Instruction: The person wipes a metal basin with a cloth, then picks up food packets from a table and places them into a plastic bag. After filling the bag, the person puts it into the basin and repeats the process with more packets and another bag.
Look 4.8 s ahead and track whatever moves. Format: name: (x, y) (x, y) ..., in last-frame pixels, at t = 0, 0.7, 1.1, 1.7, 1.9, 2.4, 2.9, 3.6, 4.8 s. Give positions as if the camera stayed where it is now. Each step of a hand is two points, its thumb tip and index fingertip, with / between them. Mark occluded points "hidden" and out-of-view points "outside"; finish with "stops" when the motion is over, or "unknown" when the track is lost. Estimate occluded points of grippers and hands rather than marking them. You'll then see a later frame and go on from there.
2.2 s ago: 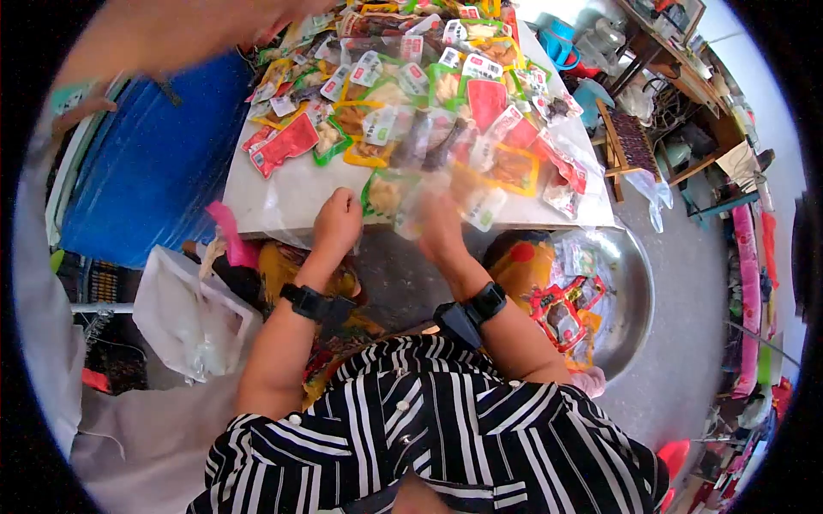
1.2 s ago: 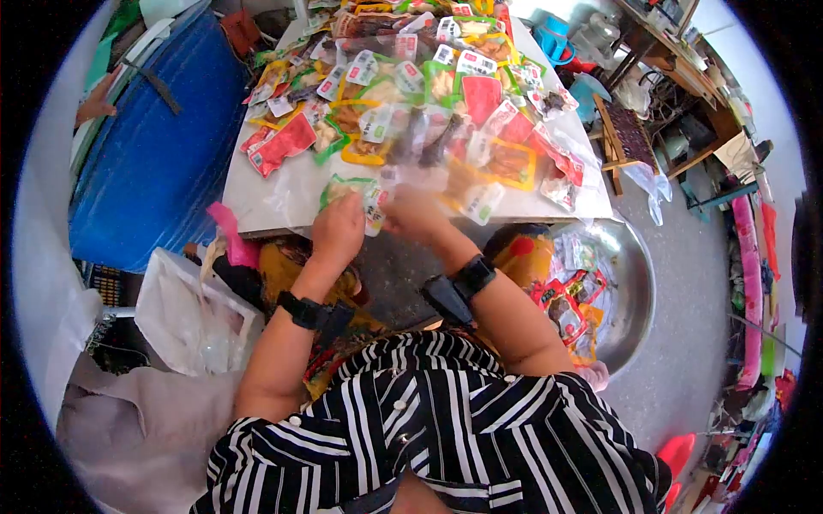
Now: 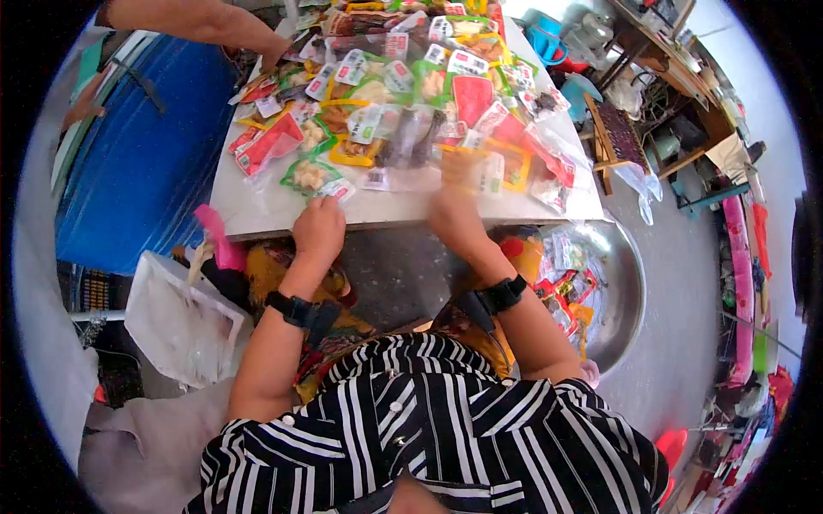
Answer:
clear plastic bag: (296, 180) (325, 206) (325, 206) (325, 206) (325, 206) (325, 206) (325, 206) (295, 189) (309, 193)
green-edged food packet: (315, 134) (317, 128) (328, 123) (332, 125) (333, 123) (331, 114) (350, 162) (386, 219) (344, 193)
left hand: (336, 211)/(331, 206) (325, 147)/(315, 133) (324, 138)/(321, 126) (333, 144)/(327, 120) (335, 138)/(325, 118) (324, 119)/(321, 109) (318, 174)/(329, 151) (345, 235)/(338, 211) (346, 210)/(340, 211)
right hand: (436, 206)/(440, 208) (436, 205)/(441, 206) (437, 207)/(438, 199) (438, 210)/(437, 201) (439, 209)/(440, 202) (439, 211)/(439, 205) (440, 190)/(423, 206) (419, 216)/(411, 204) (361, 208)/(352, 197)

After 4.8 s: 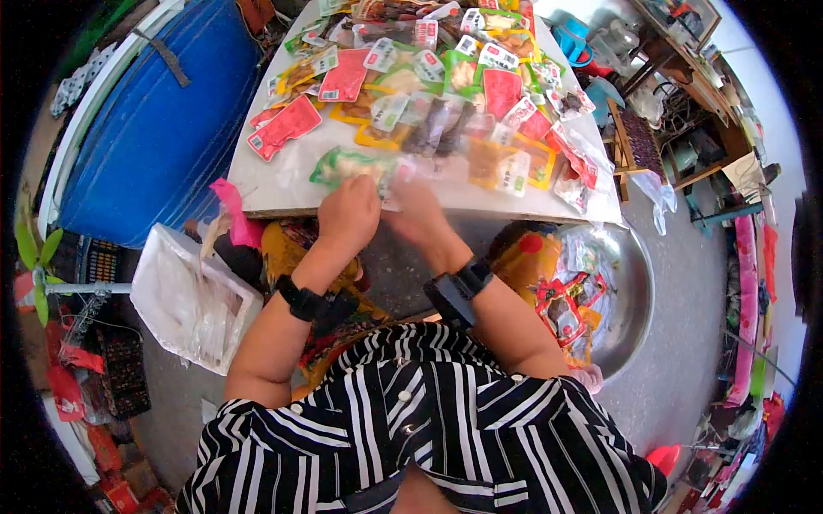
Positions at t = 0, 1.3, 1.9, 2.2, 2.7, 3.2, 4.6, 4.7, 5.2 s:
clear plastic bag: (332, 173) (322, 193) (330, 191) (332, 193) (331, 189) (328, 202) (595, 297) (598, 285) (587, 271)
green-edged food packet: (329, 168) (328, 173) (323, 170) (327, 172) (327, 167) (350, 219) (578, 296) (578, 289) hidden
green-edged food packet: (373, 173) (322, 193) (330, 192) (332, 194) (327, 190) (316, 235) (566, 304) (566, 296) hidden
left hand: (373, 191)/(366, 192) (355, 239)/(353, 209) (330, 222)/(330, 210) (328, 225)/(329, 217) (336, 225)/(338, 211) (298, 190)/(310, 183) (320, 246)/(319, 236) (320, 246)/(319, 236) (300, 246)/(299, 240)
right hand: (387, 190)/(379, 179) (359, 207)/(357, 209) (355, 217)/(348, 215) (352, 218)/(345, 221) (371, 201)/(366, 200) (427, 197)/(434, 161) (601, 293)/(600, 292) (603, 288)/(602, 286) (574, 312)/(572, 313)

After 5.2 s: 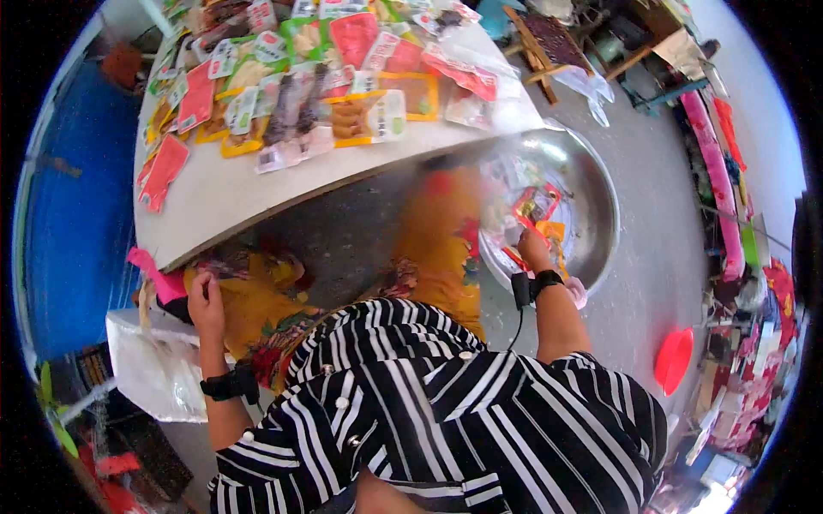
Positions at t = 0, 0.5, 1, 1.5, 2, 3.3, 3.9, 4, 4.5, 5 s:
clear plastic bag: hidden hidden hidden (157, 381) (158, 375) (162, 368) (163, 365) (161, 364) (115, 365) (152, 241)
left hand: (211, 282)/(209, 275) (169, 360)/(163, 357) (161, 380)/(158, 381) (150, 389)/(154, 389) (170, 385)/(168, 380) (177, 382)/(175, 384) (174, 383)/(174, 387) (174, 384)/(173, 387) (100, 366)/(101, 365) (109, 261)/(121, 238)
right hand: (525, 236)/(524, 237) (463, 188)/(464, 176) (462, 189)/(463, 178) (460, 189)/(461, 178) (457, 189)/(459, 177) (461, 189)/(461, 176) (461, 190)/(463, 177) (462, 191)/(463, 177) (439, 173)/(439, 161) (233, 212)/(228, 214)

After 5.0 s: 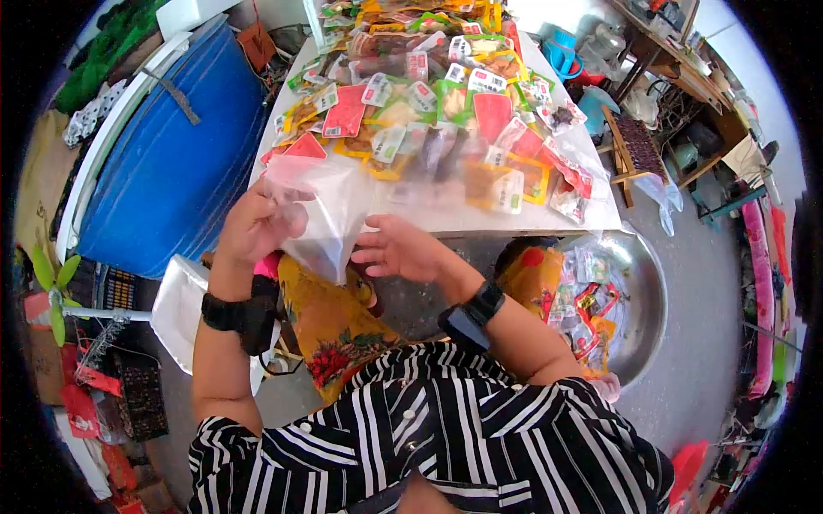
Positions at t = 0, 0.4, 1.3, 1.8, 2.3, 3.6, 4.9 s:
clear plastic bag: (318, 212) (321, 211) (333, 201) (335, 195) (337, 196) (339, 198) (346, 203)
clear packet of dark meat: (435, 149) (435, 149) (435, 149) (435, 149) (435, 149) (421, 160) (410, 210)
left hand: (266, 206)/(286, 194) (260, 204)/(279, 185) (375, 205)/(372, 207) (373, 199)/(375, 208) (356, 200)/(358, 203) (395, 209)/(383, 200) (397, 211)/(394, 204)
right hand: (382, 223)/(368, 223) (370, 232)/(357, 232) (379, 210)/(376, 212) (378, 207)/(377, 209) (383, 202)/(383, 208) (422, 139)/(429, 130) (443, 222)/(442, 221)

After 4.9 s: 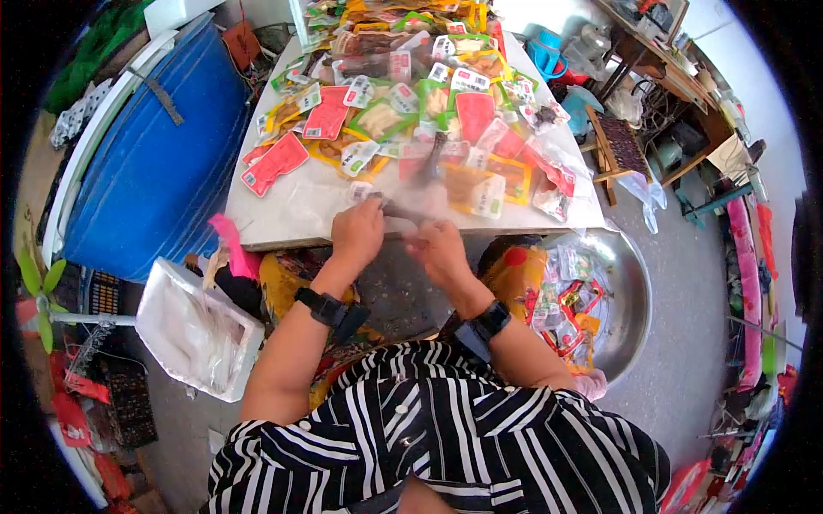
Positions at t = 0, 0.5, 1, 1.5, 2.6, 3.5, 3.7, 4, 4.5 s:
clear packet of dark meat: (392, 209) (352, 195) (331, 186) (332, 184) (327, 185) (329, 184) (336, 184) (338, 191) (342, 195)
clear packet of dark meat: (431, 161) (431, 161) (431, 161) (419, 171) (435, 177) (400, 199) (345, 197) (331, 208) (325, 214)
left hand: (379, 211)/(377, 204) (378, 219)/(378, 209) (375, 217)/(372, 210) (377, 219)/(379, 211) (372, 216)/(369, 209) (387, 211)/(381, 210) (391, 213)/(386, 214) (387, 223)/(383, 222) (385, 256)/(383, 228)
right hand: (425, 221)/(424, 221) (385, 218)/(387, 222) (444, 186)/(445, 179) (440, 169)/(446, 165) (487, 182)/(487, 186) (444, 208)/(441, 213) (404, 217)/(404, 227) (390, 226)/(391, 228) (398, 241)/(396, 245)

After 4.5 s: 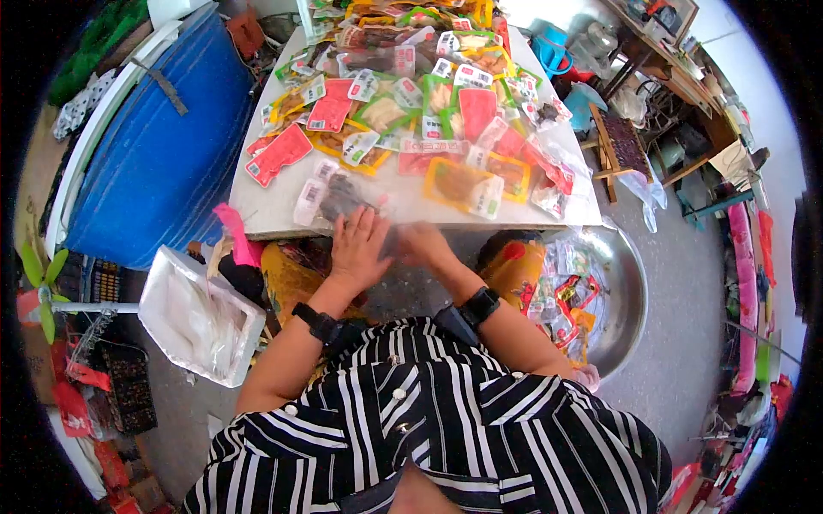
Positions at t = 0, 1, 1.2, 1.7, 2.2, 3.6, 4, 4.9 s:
clear plastic bag: (339, 199) (444, 254) (545, 275) (578, 316) (602, 318) (566, 302) stops
clear packet of dark meat: (345, 188) (426, 238) (533, 262) (578, 310) (602, 312) hidden hidden hidden
clear packet of dark meat: (329, 208) (421, 264) (541, 293) (575, 324) (602, 323) hidden hidden hidden
left hand: (385, 248)/(383, 221) (358, 269)/(352, 252) (319, 265)/(313, 252) (298, 271)/(290, 254) (299, 269)/(291, 253) (193, 324)/(176, 318) (201, 331)/(197, 335) (198, 338)/(197, 340)
right hand: (398, 233)/(396, 237) (435, 234)/(442, 233) (577, 264)/(575, 259) (595, 316)/(595, 317) (626, 301)/(629, 303) (523, 270)/(527, 263) stops

